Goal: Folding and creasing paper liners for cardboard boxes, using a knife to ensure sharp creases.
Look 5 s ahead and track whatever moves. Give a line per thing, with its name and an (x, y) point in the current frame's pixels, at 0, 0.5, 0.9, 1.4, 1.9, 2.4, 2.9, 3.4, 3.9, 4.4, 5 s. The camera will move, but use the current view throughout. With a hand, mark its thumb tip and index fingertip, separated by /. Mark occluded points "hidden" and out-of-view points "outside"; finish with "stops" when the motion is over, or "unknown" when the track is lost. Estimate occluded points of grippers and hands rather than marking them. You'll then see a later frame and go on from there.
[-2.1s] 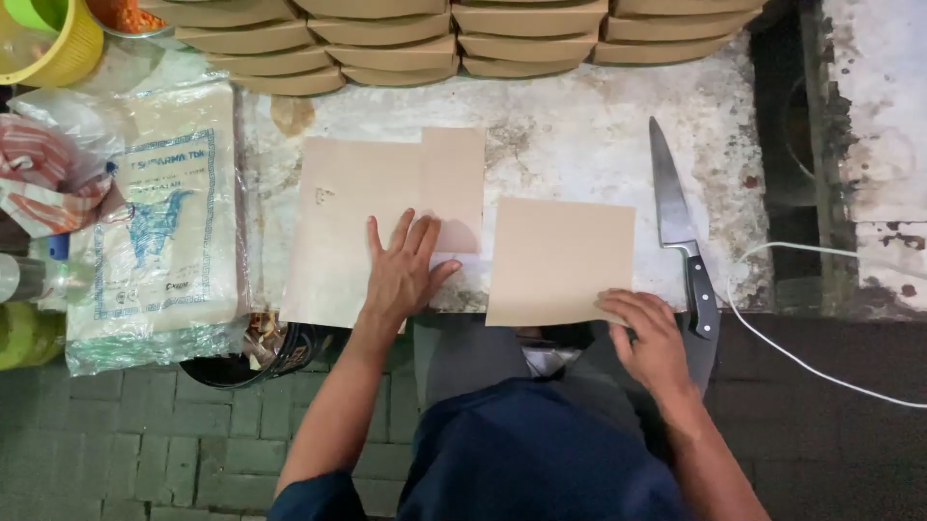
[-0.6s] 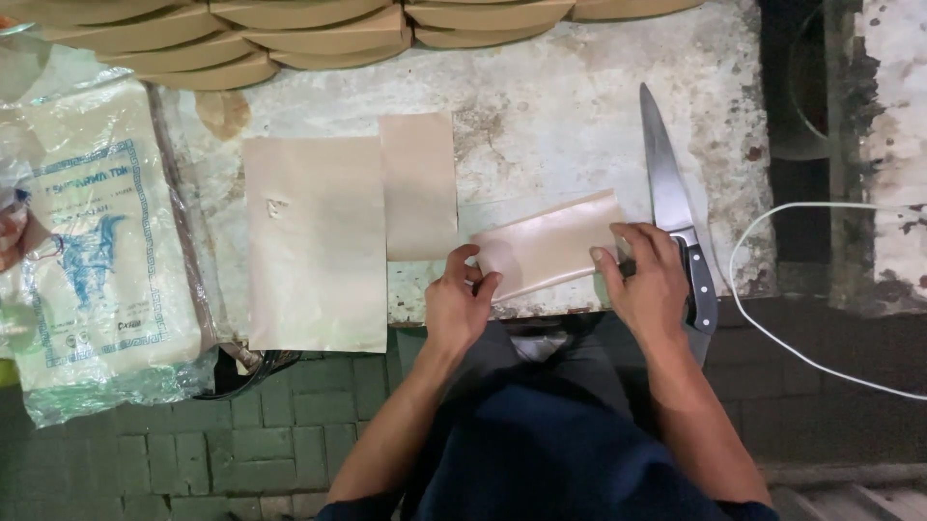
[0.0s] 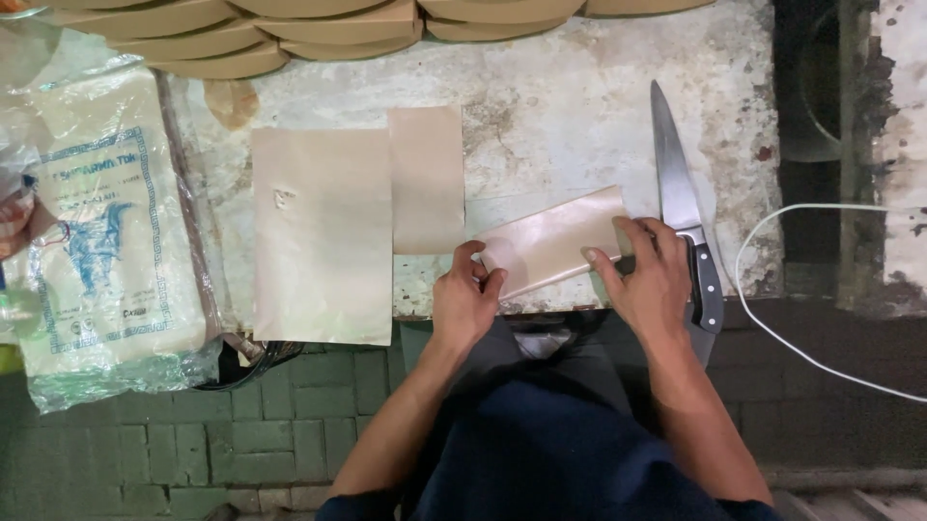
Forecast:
chef's knife with black handle: (681, 207) (681, 207) (681, 207) (681, 207) (681, 207) (681, 207) (681, 207) (681, 207) (681, 207) (683, 216) (684, 400)
square brown paper liner: (552, 242) (552, 241) (551, 242) (552, 243) (554, 245) (562, 242) (560, 245) (558, 247) (554, 250) (545, 228) (579, 240)
left hand: (500, 273)/(481, 247) (498, 274)/(482, 237) (499, 274)/(480, 236) (527, 280)/(517, 247) (534, 284)/(516, 245) (536, 284)/(517, 243) (558, 281)/(513, 244) (541, 292)/(517, 227) (504, 307)/(482, 244) (550, 312)/(513, 266) (581, 320)/(595, 269)
right hand: (589, 253)/(621, 223) (586, 253)/(617, 221) (584, 255)/(614, 220) (583, 255)/(615, 219) (545, 285)/(607, 219) (614, 268)/(702, 185) (583, 274)/(656, 204) (576, 278)/(638, 206) (630, 268)/(701, 182) (681, 269)/(730, 228) (694, 444)/(688, 447)

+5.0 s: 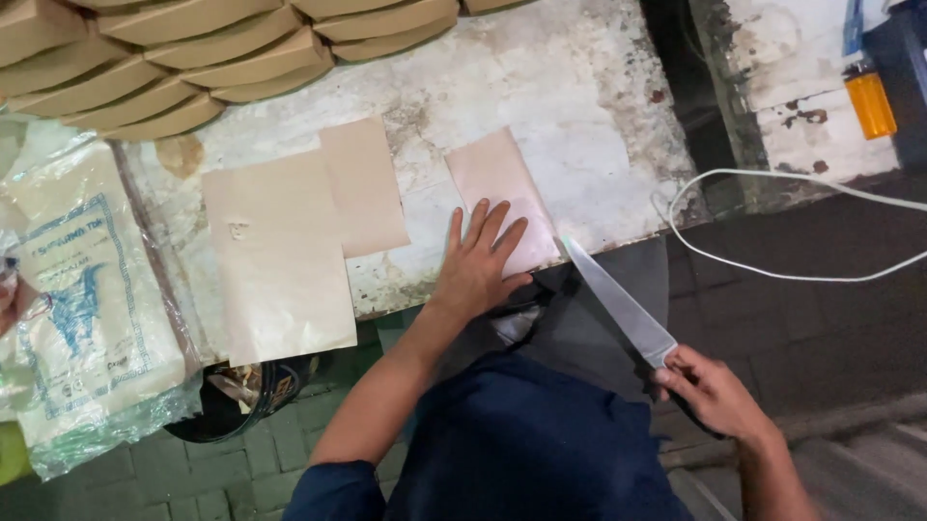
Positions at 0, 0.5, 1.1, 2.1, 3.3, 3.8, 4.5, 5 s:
chef's knife with black handle: (645, 336) (635, 351) (624, 348) (539, 270) (573, 276) (574, 274) (568, 259) (569, 258)
square brown paper liner: (504, 203) (508, 197) (507, 196) (503, 180) (517, 183) (526, 212) stops
left hand: (527, 278)/(522, 224) (530, 263)/(522, 225) (533, 258)/(523, 231) (566, 211)/(526, 160) (575, 224)/(542, 168) (568, 204)/(550, 151) (571, 208)/(553, 152) (574, 213)/(557, 156)
right hand: (660, 374)/(657, 379) (652, 386)/(651, 396) (641, 382)/(641, 389) (527, 280)/(530, 298) (567, 311)/(566, 327) (553, 302)/(549, 324) (548, 281)/(537, 305) (551, 295)/(545, 312)

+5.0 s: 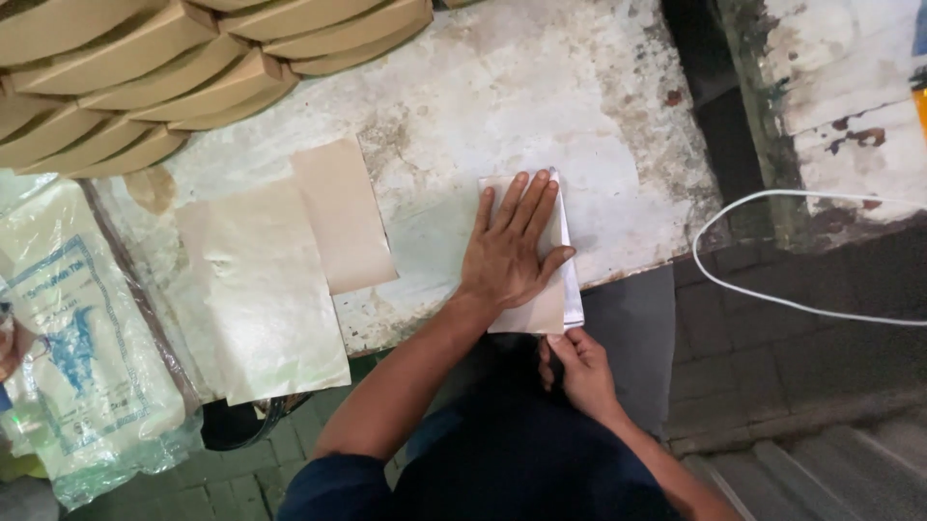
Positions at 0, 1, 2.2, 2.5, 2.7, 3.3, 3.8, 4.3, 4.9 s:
chef's knife with black handle: (571, 300) (646, 224) (590, 168) stops
square brown paper liner: (523, 255) (501, 276) (239, 295) (223, 288) (224, 271) (189, 222) (323, 241) (344, 265) (348, 273)
narrow brown paper strip: (345, 216) (345, 216) (367, 263) (379, 250) (426, 281) (547, 251) (533, 190) (546, 177) (436, 354)
left hand: (575, 252)/(555, 185) (544, 269)/(531, 225) (231, 323)/(221, 318) (226, 318)/(219, 315) (226, 302)/(221, 297) (223, 268)/(242, 279) (340, 287)/(357, 270) (380, 328)/(388, 313) (353, 451)/(358, 454)
right hand: (552, 333)/(547, 350) (646, 292)/(664, 241) (396, 337)/(369, 276) (410, 354)/(382, 293) (457, 344)/(440, 335) (595, 309)/(596, 297) (550, 256)/(563, 247) (578, 245)/(599, 237) (417, 326)/(402, 292)

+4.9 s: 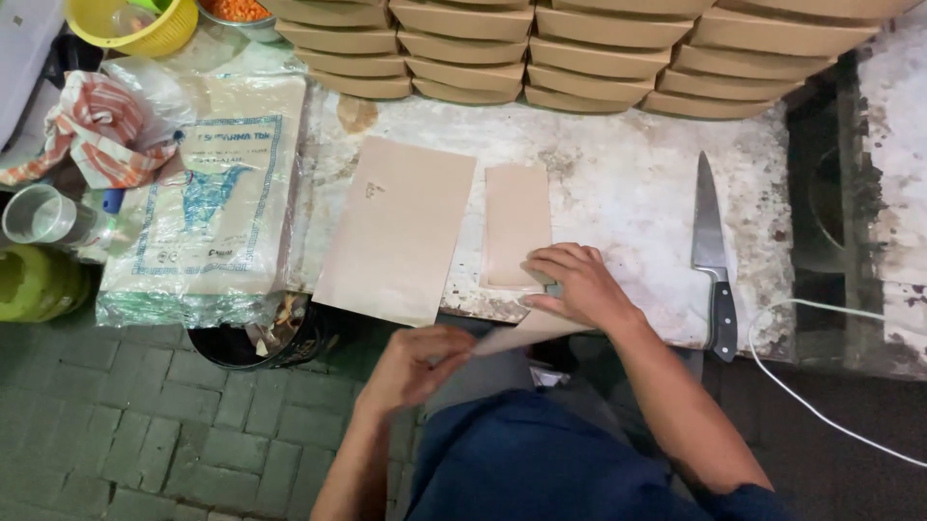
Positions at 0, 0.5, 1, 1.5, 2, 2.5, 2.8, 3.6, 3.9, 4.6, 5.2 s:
square brown paper liner: (517, 224) (518, 257) stops
narrow brown paper strip: (533, 329) (499, 215) (511, 215) (507, 217) (503, 211) (510, 202) stops
large brown paper sheet with a blemish: (397, 232) (397, 232) (397, 232) (397, 232) (397, 232) (384, 222) (463, 187) (630, 260) (616, 265) (623, 282) (614, 284)
left hand: (468, 353)/(477, 353) (480, 262)/(470, 265) (542, 293)/(525, 264) (534, 275)/(515, 237) (518, 265)/(489, 230) (375, 305)/(383, 278) (465, 298)/(478, 279) (566, 322)/(568, 312) (560, 295)/(561, 283) (553, 308)/(569, 301) (573, 201)/(569, 187)
right hand: (529, 299)/(528, 268) (608, 287)/(607, 282) (609, 288)/(603, 285) (607, 290)/(600, 286) (609, 293)/(604, 289) (598, 296)/(593, 291) (604, 306)/(629, 276) (674, 329)/(667, 323) (676, 322)/(678, 327) (682, 338)/(683, 336) (678, 293)/(710, 272)

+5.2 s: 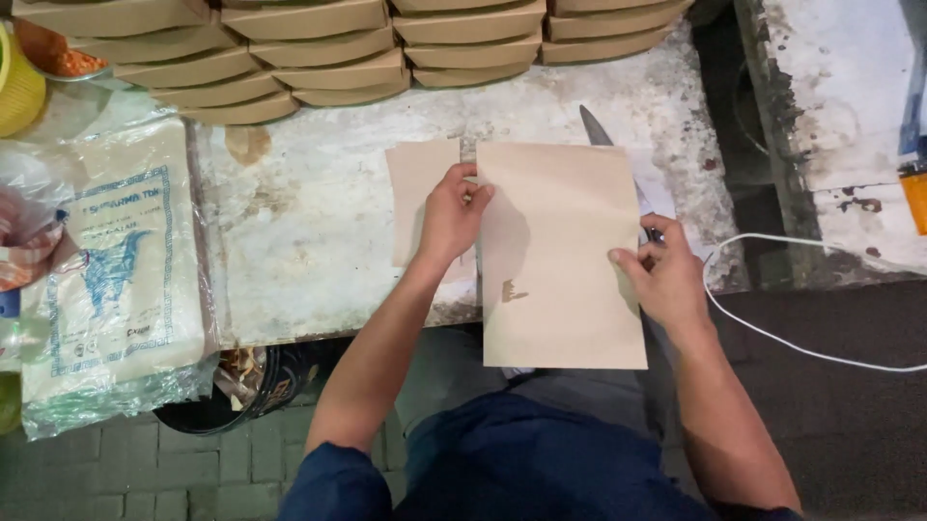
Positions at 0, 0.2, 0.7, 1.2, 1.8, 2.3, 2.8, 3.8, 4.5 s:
chef's knife with black handle: (639, 200) (639, 200) (639, 200) (638, 202) (654, 179) stops
large brown paper sheet with a blemish: (561, 256) (560, 263) (550, 251) (558, 248) (555, 227) (547, 219) (549, 218) stops
left hand: (486, 188)/(480, 173) (474, 251)/(476, 208) (496, 329)/(510, 317) (497, 318)/(505, 312) (502, 281)/(492, 277) (502, 268)/(494, 262) (504, 261)/(478, 223) (520, 281)/(511, 230) (515, 297)/(510, 229)
right hand: (617, 256)/(644, 226) (612, 261)/(640, 233) (638, 297)/(629, 269) (681, 263)/(681, 238) (682, 243)/(689, 219) (578, 300)/(578, 276) (571, 300)/(576, 275) (531, 306)/(531, 269) (579, 313)/(573, 279)

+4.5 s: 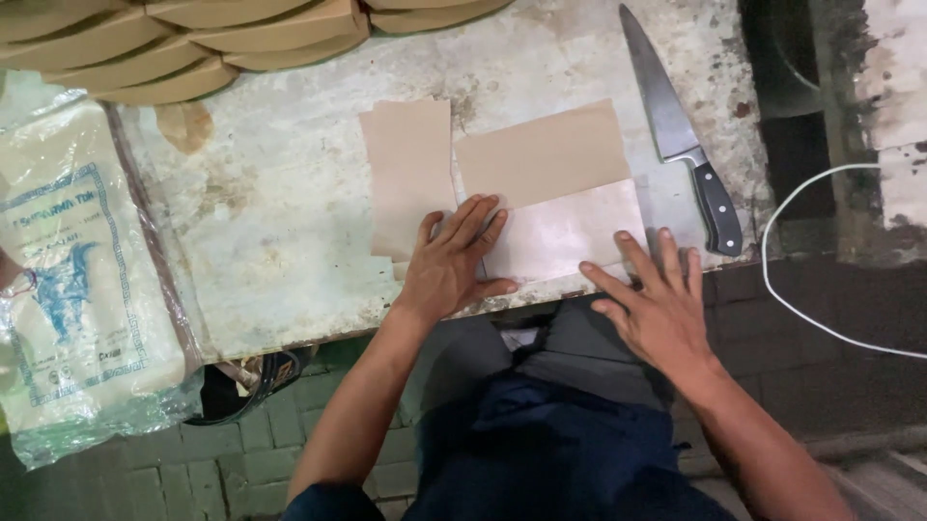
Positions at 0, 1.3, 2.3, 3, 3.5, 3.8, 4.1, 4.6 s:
large brown paper sheet with a blemish: (549, 195) (598, 276) (614, 261) (618, 271) (613, 279) (613, 281) (613, 280) (613, 272)
left hand: (517, 290)/(507, 214) (523, 333)/(533, 323) (527, 284)/(539, 282) (535, 286)/(550, 283) (526, 285)/(554, 280) (532, 288)/(557, 291) (532, 287)/(553, 290) (532, 283)/(548, 284)
right hand: (591, 308)/(583, 269) (673, 290)/(658, 271) (673, 277)/(676, 275) (680, 286)/(673, 275) (684, 294)/(666, 288) (684, 295)/(665, 291) (684, 292)/(665, 286) (671, 291)/(665, 279)

